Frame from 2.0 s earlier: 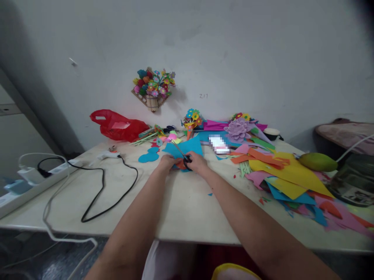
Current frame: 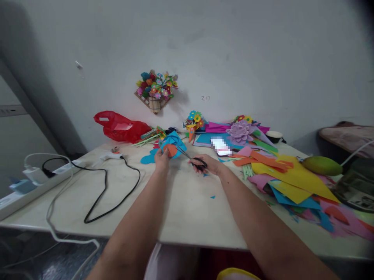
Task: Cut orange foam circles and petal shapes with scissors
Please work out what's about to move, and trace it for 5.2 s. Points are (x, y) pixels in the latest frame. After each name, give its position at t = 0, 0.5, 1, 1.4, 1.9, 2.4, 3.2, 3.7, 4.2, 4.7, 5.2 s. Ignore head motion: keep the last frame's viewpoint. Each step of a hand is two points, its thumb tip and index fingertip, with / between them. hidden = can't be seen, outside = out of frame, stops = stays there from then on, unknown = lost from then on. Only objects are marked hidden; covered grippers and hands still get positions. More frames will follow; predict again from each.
black-handled scissors: (193, 160) (212, 144) (214, 141) (202, 150) (198, 156) (197, 164) (190, 162) stops
large blue foam sheet: (174, 143) (176, 141) (178, 139) (180, 137) (171, 142) (169, 146) (169, 146) (168, 146) (167, 147) (170, 146) (172, 145)
right hand: (187, 161)/(190, 165) (212, 132)/(206, 141) (211, 131)/(208, 140) (195, 146)/(197, 150) (190, 151)/(193, 157) (188, 160)/(194, 168) (183, 155)/(186, 163) (182, 158)/(187, 163) (180, 157)/(184, 157) (181, 155)/(188, 156) (182, 155)/(188, 156)

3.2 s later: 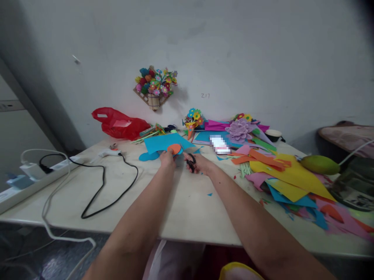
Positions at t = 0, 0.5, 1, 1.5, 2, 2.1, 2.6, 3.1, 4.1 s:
large blue foam sheet: (168, 143) (166, 144) (166, 144) (169, 143) (171, 143) (171, 143) (172, 142) (174, 142) (180, 144)
left hand: (173, 149)/(169, 147) (172, 150)/(167, 149) (171, 150)/(167, 148) (172, 149)/(168, 149) (175, 149)/(169, 149) (175, 148)/(169, 149) (175, 148)/(168, 147) (175, 148)/(167, 149) (180, 148)/(174, 147)
right hand: (181, 152)/(184, 160) (181, 156)/(185, 161) (179, 155)/(182, 155) (180, 152)/(186, 154) (181, 153)/(187, 153) (181, 153)/(187, 153) (179, 155)/(186, 153) (180, 156)/(186, 152) (191, 150)/(190, 158)

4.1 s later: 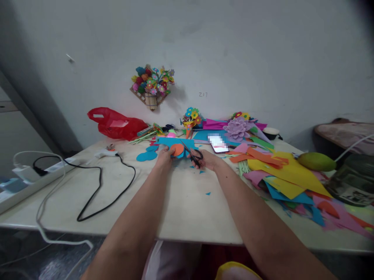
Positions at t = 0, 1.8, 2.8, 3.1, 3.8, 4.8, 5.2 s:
orange foam circle: (177, 150) (175, 152) (176, 153) (176, 154) (176, 156) (177, 159) (176, 159)
large blue foam sheet: (178, 144) (183, 150) (186, 152) (186, 153) (186, 157) (187, 162) (186, 162)
left hand: (178, 148)/(171, 147) (177, 150)/(165, 150) (179, 152)/(168, 151) (178, 152)/(167, 151) (179, 155)/(173, 151) (178, 160)/(170, 156) (179, 159)/(173, 156)
right hand: (188, 149)/(188, 157) (185, 157)/(194, 159) (185, 155)/(190, 159) (185, 155)/(193, 160) (187, 157)/(187, 160) (187, 162)/(195, 166) (184, 161)/(192, 165)

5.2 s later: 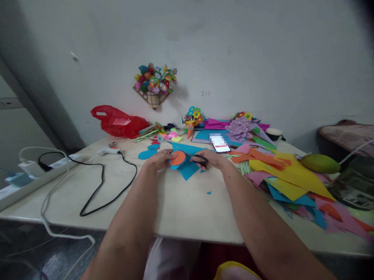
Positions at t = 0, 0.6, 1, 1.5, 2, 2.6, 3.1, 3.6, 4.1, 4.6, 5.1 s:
black-handled scissors: (196, 158) (196, 159) (195, 159) (194, 159) (194, 158) (193, 154) (197, 156) (204, 145) (194, 149) (198, 143) (199, 143)
orange foam circle: (178, 158) (177, 160) (177, 162) (177, 162) (177, 161) (177, 157) (174, 152) (173, 149) (184, 156) (186, 147) (187, 148)
large blue foam sheet: (188, 161) (189, 164) (190, 166) (191, 166) (191, 166) (189, 163) (191, 166) (198, 169) stops
small blue foam cutout: hidden hidden hidden hidden hidden hidden hidden (167, 152) (183, 163) (184, 156) (184, 142)
right hand: (186, 160)/(193, 164) (187, 163)/(194, 164) (185, 164)/(196, 165) (188, 164)/(191, 165) (186, 162)/(193, 163) (186, 153)/(189, 158) (191, 148)/(187, 163) (197, 140)/(198, 148) (183, 151)/(190, 145) (188, 142)/(195, 141) (189, 142)/(196, 142)

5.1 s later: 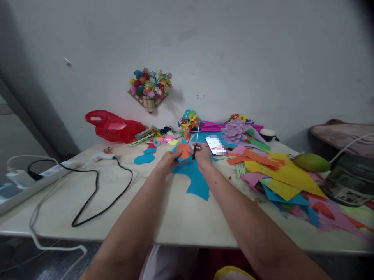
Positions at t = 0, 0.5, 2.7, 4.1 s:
small blue foam cutout: (181, 145) (181, 146) (180, 158) (173, 145)
right hand: (185, 146)/(192, 145) (186, 146)/(192, 146) (185, 148)/(191, 147) (183, 150)/(188, 152)

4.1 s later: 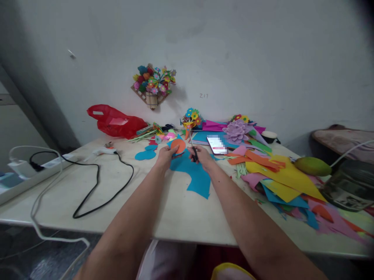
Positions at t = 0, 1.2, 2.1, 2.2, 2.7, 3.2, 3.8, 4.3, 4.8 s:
right hand: (185, 148)/(189, 150) (179, 149)/(185, 156) (180, 150)/(184, 156) (180, 150)/(184, 156) (180, 152)/(185, 157) (180, 153)/(185, 157) (178, 154)/(184, 157) (179, 155)/(185, 157) (176, 153)/(186, 157)

